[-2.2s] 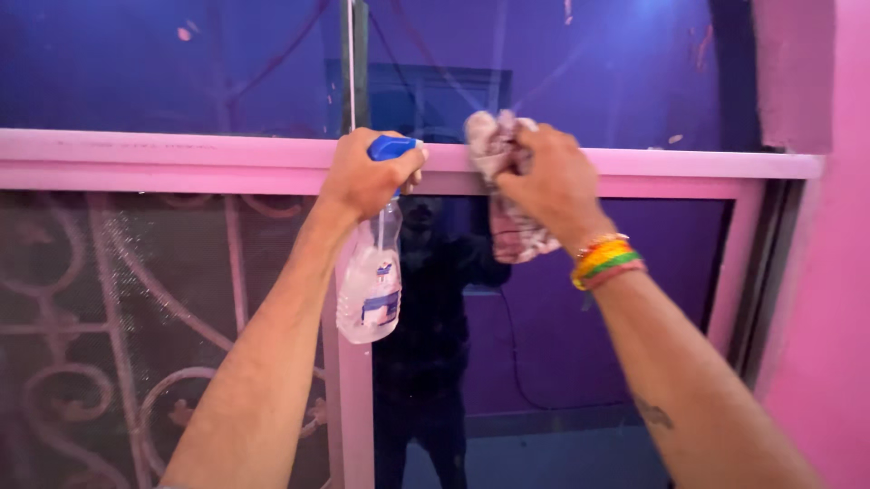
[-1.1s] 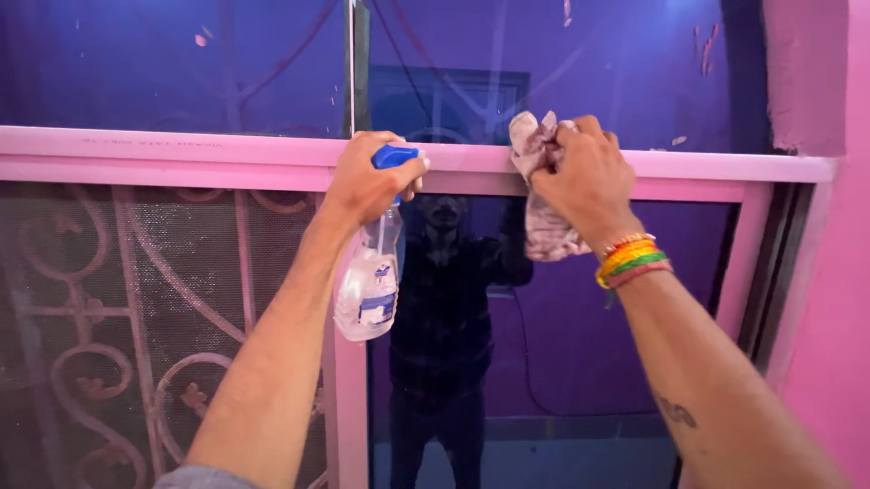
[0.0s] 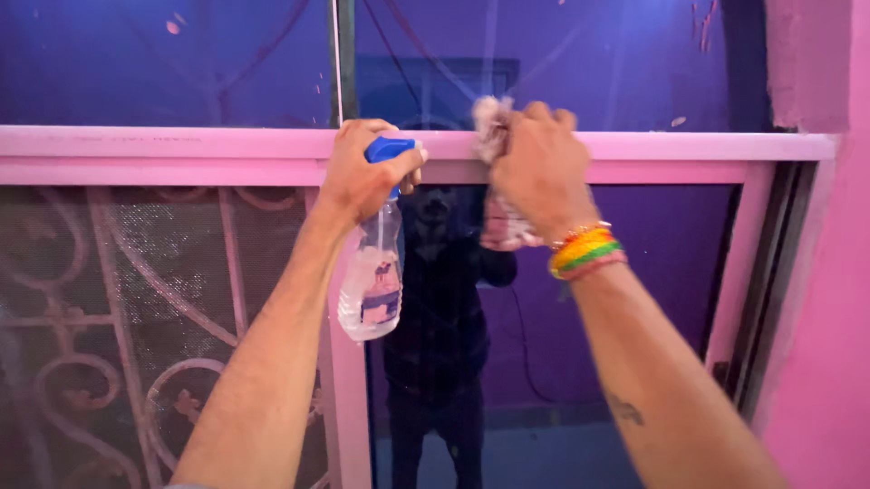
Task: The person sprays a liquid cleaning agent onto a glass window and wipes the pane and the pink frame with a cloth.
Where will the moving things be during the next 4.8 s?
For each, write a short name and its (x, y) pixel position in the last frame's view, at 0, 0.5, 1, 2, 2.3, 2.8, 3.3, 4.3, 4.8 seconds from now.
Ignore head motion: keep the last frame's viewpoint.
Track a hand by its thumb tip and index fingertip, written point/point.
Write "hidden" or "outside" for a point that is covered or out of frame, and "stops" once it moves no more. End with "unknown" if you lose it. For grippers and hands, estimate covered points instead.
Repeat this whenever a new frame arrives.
crumpled checked cloth: (504, 185) (511, 191) (580, 192) (591, 194) (464, 197) (588, 193) (535, 196) (617, 189) (452, 195)
left hand: (423, 152)/(411, 174) (422, 157)/(411, 173) (427, 157)/(416, 181) (427, 160)/(417, 173) (420, 156)/(405, 156) (429, 153)/(415, 176) (432, 158)/(419, 175) (431, 162)/(419, 182) (415, 158)/(400, 142)
right hand: (503, 148)/(503, 126) (501, 148)/(492, 122) (566, 141)/(578, 131) (581, 158)/(584, 127) (449, 159)/(446, 131) (575, 151)/(574, 119) (526, 162)/(533, 133) (597, 137)/(606, 121) (438, 157)/(433, 117)

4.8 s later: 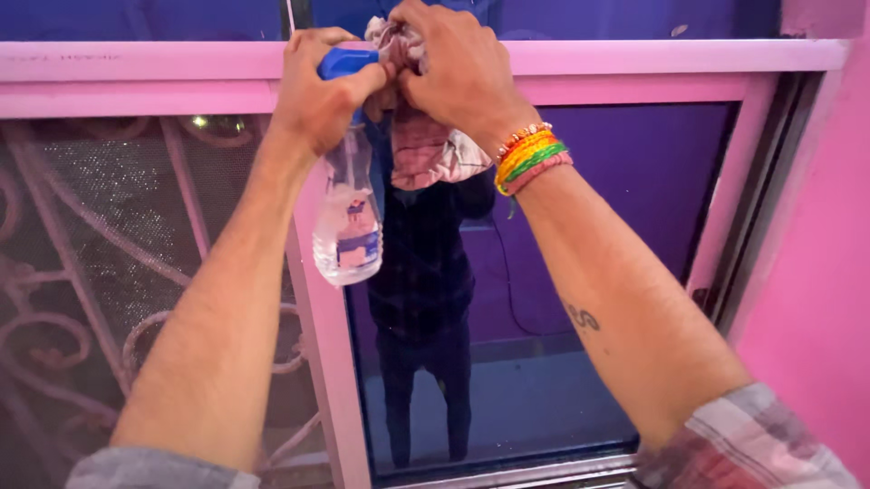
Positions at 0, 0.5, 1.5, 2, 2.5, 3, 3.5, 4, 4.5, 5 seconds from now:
clear spray bottle with blue trigger: (348, 197) (351, 193) (342, 201) (350, 198) (332, 201) (349, 205) (346, 207) (338, 207) (333, 212) (345, 202)
crumpled checked cloth: (424, 115) (596, 106) (541, 114) (567, 111) (460, 116) (561, 111) (484, 117) (547, 116) (446, 119) (530, 110)
left hand: (378, 70)/(360, 52) (394, 67)/(377, 85) (385, 79)/(370, 69) (394, 66)/(379, 81) (382, 83)/(365, 105) (393, 76)/(381, 101) (391, 79)/(379, 98) (391, 76)/(375, 87) (383, 80)/(370, 91) (387, 70)/(371, 79)
right hand: (405, 69)/(396, 17) (586, 58)/(594, 15) (538, 62)/(538, 29) (559, 39)/(575, 15) (454, 65)/(431, 22) (560, 30)/(565, 26) (473, 61)/(458, 33) (555, 56)/(554, 27) (446, 77)/(433, 44) (539, 62)/(541, 39)

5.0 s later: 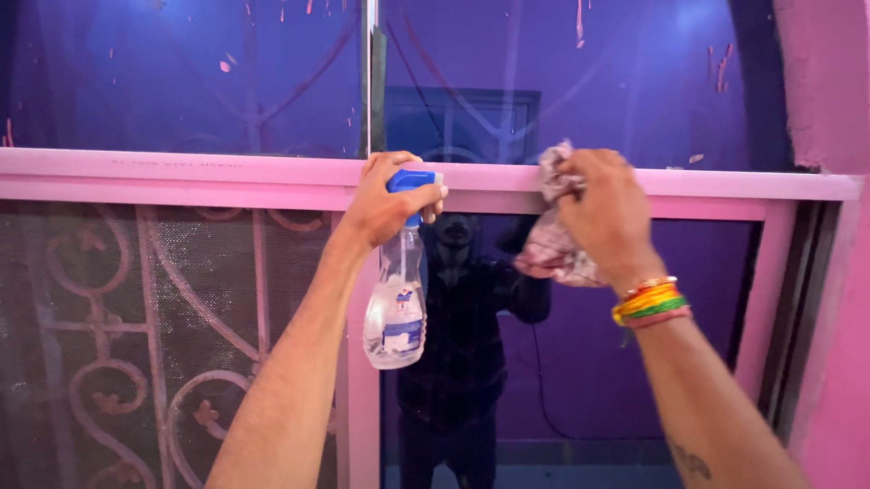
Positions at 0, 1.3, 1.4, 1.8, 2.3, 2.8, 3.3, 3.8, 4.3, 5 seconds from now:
clear spray bottle with blue trigger: (397, 291) (395, 291) (391, 291) (397, 294) (477, 273) (507, 285) (488, 278) (488, 273) (490, 276) (488, 283)
crumpled checked cloth: (561, 224) (474, 221) (486, 227) (645, 233) (646, 232) (644, 230) (638, 231) (605, 230) (562, 233) (641, 233)
left hand: (444, 190)/(430, 195) (440, 187)/(426, 178) (436, 194)/(428, 200) (445, 189)/(433, 199) (543, 169)/(517, 202) (563, 184)/(548, 206) (532, 177)/(525, 169) (527, 165)/(521, 175) (531, 167)/(522, 171) (532, 177)/(529, 169)
right hand: (570, 187)/(571, 170) (480, 200)/(470, 174) (489, 201)/(478, 171) (645, 202)/(643, 173) (645, 205)/(644, 175) (647, 204)/(643, 174) (639, 187)/(634, 170) (611, 205)/(598, 180) (570, 205)/(554, 170) (644, 193)/(637, 171)

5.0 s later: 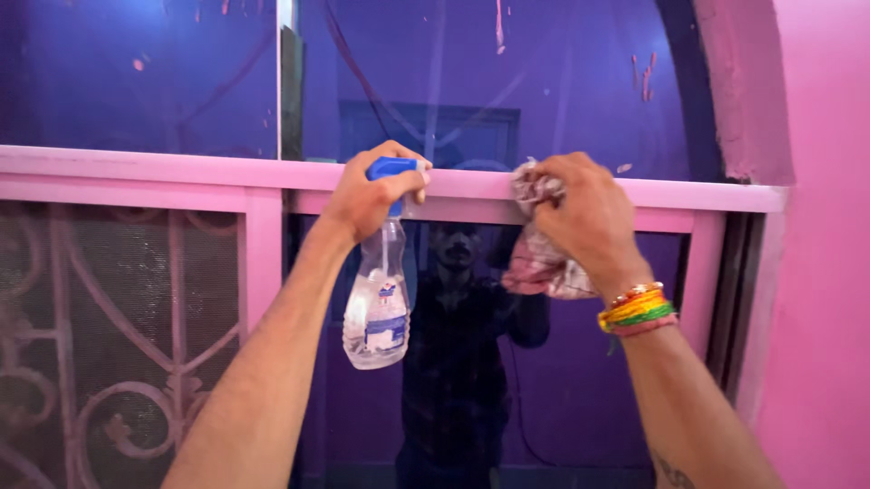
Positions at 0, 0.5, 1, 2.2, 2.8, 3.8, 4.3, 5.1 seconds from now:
clear spray bottle with blue trigger: (379, 288) (385, 297) (393, 290) (417, 297) (465, 306) stops
crumpled checked cloth: (544, 239) (510, 246) (571, 239) (616, 244) (528, 241) (556, 247) (665, 248) (720, 251)
left hand: (424, 177)/(425, 169) (423, 183)/(425, 176) (434, 189)/(424, 178) (489, 208)/(470, 179) (504, 202)/(499, 168) (507, 208)/(506, 175) stops
right hand: (545, 197)/(538, 174) (497, 207)/(483, 181) (555, 194)/(558, 177) (617, 198)/(619, 184) (524, 204)/(520, 184) (567, 214)/(544, 183) (650, 195)/(656, 180) (708, 205)/(711, 181)

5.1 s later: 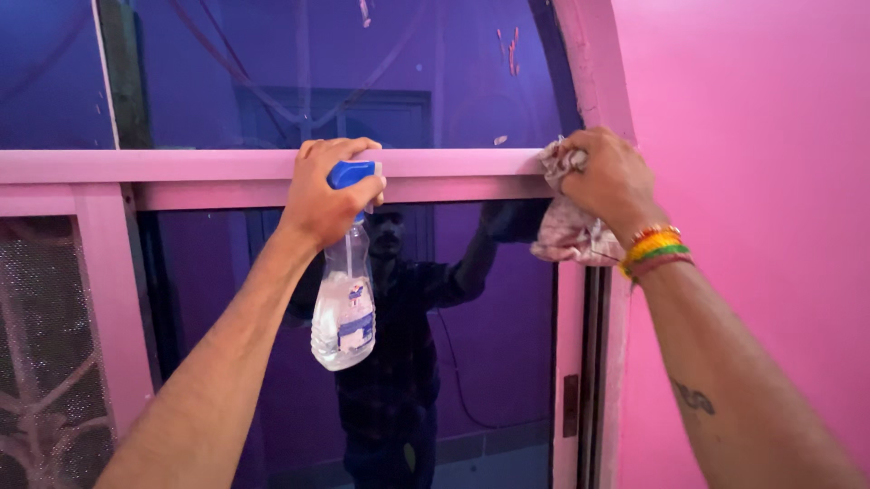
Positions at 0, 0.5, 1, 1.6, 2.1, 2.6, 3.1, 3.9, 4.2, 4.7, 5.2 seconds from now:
clear spray bottle with blue trigger: (345, 289) (342, 288) (363, 284) (349, 284) (362, 281) (361, 285) (369, 283) (373, 278) (371, 273) (350, 284) (368, 279)
crumpled checked cloth: (574, 212) (443, 218) (505, 214) (573, 212) (482, 217) (572, 216) (574, 218) (525, 221) (579, 206) (530, 216) (484, 215)
left hand: (376, 184)/(376, 154) (374, 182)/(373, 150) (383, 176)/(381, 156) (380, 177)/(381, 156) (384, 174)/(376, 155) (392, 176)/(390, 171) (390, 172)/(387, 158) (384, 172)/(384, 171) (393, 175)/(390, 171) (376, 189)/(371, 156) (384, 181)/(369, 151)
right hand: (561, 170)/(562, 148) (438, 177)/(418, 156) (485, 171)/(494, 147) (568, 177)/(559, 151) (474, 183)/(454, 165) (549, 176)/(556, 159) (555, 178)/(551, 161) (519, 186)/(501, 164) (572, 170)/(567, 144) (519, 183)/(502, 160) (466, 158)/(476, 146)

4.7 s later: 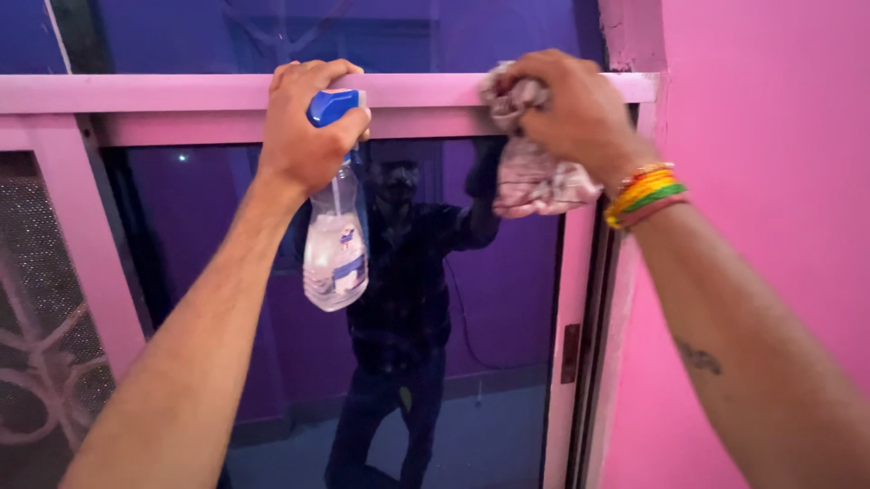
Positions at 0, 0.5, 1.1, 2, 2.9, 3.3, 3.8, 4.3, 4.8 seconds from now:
clear spray bottle with blue trigger: (336, 227) (356, 221) (343, 223) (338, 228) (346, 223) (355, 227) (341, 235) (436, 208) (449, 208)
crumpled checked cloth: (536, 151) (484, 150) (582, 146) (530, 150) (569, 147) (478, 153) (603, 150) (591, 149) (590, 147)
left hand: (360, 120)/(353, 80) (369, 111)/(352, 74) (372, 107)/(371, 103) (371, 104)/(360, 76) (377, 104)/(385, 73) (383, 98)/(385, 66) (380, 109)/(383, 73) (484, 74)/(455, 104) (503, 81)/(485, 111)
right hand: (524, 112)/(506, 83) (464, 82)/(476, 67) (563, 108)/(568, 73) (515, 88)/(524, 72) (555, 98)/(559, 75) (458, 92)/(462, 76) (597, 108)/(595, 78) (583, 93)/(594, 73) (595, 102)/(595, 74)

